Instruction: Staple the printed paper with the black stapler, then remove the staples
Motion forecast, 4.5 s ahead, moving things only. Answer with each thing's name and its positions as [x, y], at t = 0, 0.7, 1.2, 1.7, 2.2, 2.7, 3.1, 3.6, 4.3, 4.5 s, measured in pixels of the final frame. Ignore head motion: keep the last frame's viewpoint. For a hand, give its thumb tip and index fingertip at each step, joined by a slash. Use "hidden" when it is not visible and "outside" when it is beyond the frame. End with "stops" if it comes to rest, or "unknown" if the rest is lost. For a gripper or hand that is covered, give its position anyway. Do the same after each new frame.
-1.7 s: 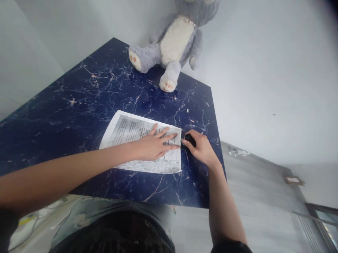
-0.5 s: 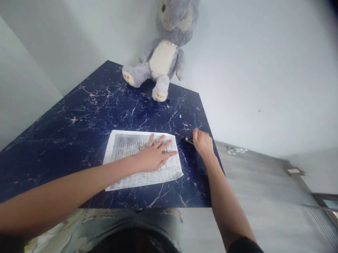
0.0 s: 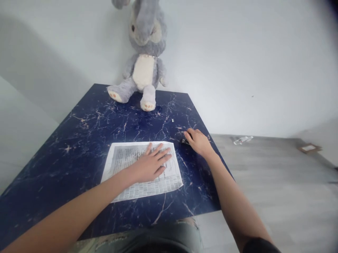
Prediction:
black stapler: [186, 141] [165, 151] [162, 157] [162, 158] [160, 158] [160, 154] [181, 155] stops
printed paper: [143, 169] [143, 169] [143, 169] [143, 169] [143, 169] [143, 169] [143, 169] [143, 169] [166, 165] [166, 164]
left hand: [165, 168]/[174, 157] [150, 139]/[156, 139] [141, 134]/[153, 140] [139, 133]/[151, 141] [146, 141]/[160, 140] [138, 129]/[146, 130] [94, 114]/[91, 129] [111, 126]/[106, 136] [120, 140]/[111, 142] [124, 132]/[111, 139]
right hand: [185, 132]/[187, 137] [163, 154]/[166, 152] [171, 164]/[159, 151] [172, 166]/[160, 151] [157, 166]/[148, 155] [164, 162]/[154, 149] [182, 130]/[178, 128] [142, 128]/[140, 125] [145, 148]/[143, 149] [137, 165]/[137, 152]

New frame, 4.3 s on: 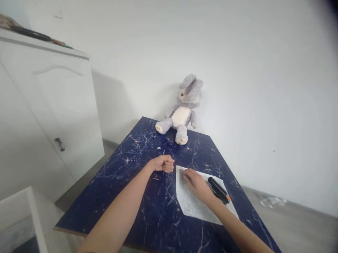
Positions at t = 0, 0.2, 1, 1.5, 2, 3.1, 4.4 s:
black stapler: [218, 190] [218, 190] [185, 190] [184, 183] [214, 174] [196, 185] [191, 169]
printed paper: [203, 196] [201, 196] [173, 193] stops
left hand: [174, 162]/[162, 163] [173, 157]/[161, 160] [181, 163]/[184, 163] [182, 162]/[185, 163] [192, 175]/[195, 175] [187, 160]/[192, 167] [190, 164]/[191, 165]
right hand: [184, 175]/[181, 175] [175, 190]/[174, 177] [196, 185]/[195, 179] [189, 189]/[190, 181] [218, 168]/[217, 164] [203, 182]/[196, 174] [201, 176]/[193, 168]

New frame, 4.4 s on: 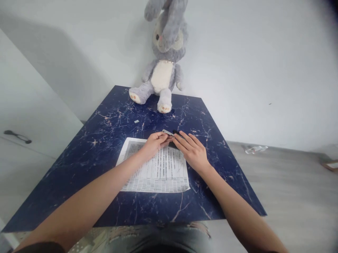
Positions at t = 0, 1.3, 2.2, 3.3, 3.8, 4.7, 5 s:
black stapler: [173, 139] [179, 149] [181, 151] [179, 150] [178, 149] [179, 149] [181, 148]
left hand: [169, 135]/[170, 136] [178, 151]/[171, 145] [137, 126]/[139, 122] [159, 135]/[163, 136] [169, 148]/[173, 147] [171, 150]/[172, 150] [165, 150]/[167, 149]
right hand: [182, 147]/[171, 140] [179, 156]/[177, 151] [197, 136]/[197, 136] [180, 153]/[176, 144] [181, 153]/[176, 145] [181, 154]/[177, 145] [182, 153]/[179, 145]

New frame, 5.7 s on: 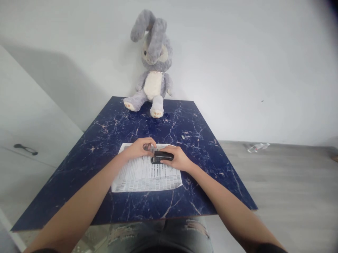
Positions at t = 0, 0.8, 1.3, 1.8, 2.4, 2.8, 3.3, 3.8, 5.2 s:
black stapler: [163, 157] [195, 158] [195, 158] [195, 158] [195, 158] [182, 151] [196, 142] [194, 146] [187, 147]
small strip of staples: hidden [183, 137] [156, 134] [131, 130] stops
left hand: [155, 155]/[155, 149] [135, 129]/[129, 136] [103, 121]/[103, 133] [101, 129]/[102, 138] [157, 145]/[159, 147] [156, 150]/[167, 147] [157, 150]/[168, 147] [154, 148]/[165, 144] [158, 151]/[168, 147]
right hand: [161, 162]/[159, 154] [190, 149]/[185, 140] [161, 138]/[155, 132] [140, 142]/[129, 139] [175, 140]/[167, 141] [179, 145]/[178, 141] [193, 131]/[192, 132] [184, 145]/[186, 147] [180, 145]/[177, 144]

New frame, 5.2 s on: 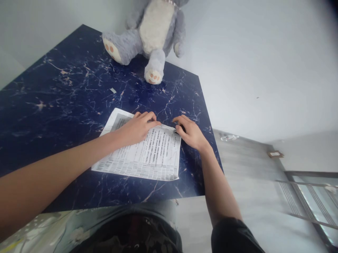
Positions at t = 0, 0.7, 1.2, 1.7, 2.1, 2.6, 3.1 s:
black stapler: [181, 129] [179, 129] [179, 129] [178, 129] [174, 129] [186, 125] [186, 126]
right hand: [178, 126]/[173, 124] [176, 127]/[171, 127] [176, 127]/[170, 127] [173, 128]/[170, 127] [172, 128]/[173, 128] [191, 120]/[190, 125] [191, 120]/[190, 125]

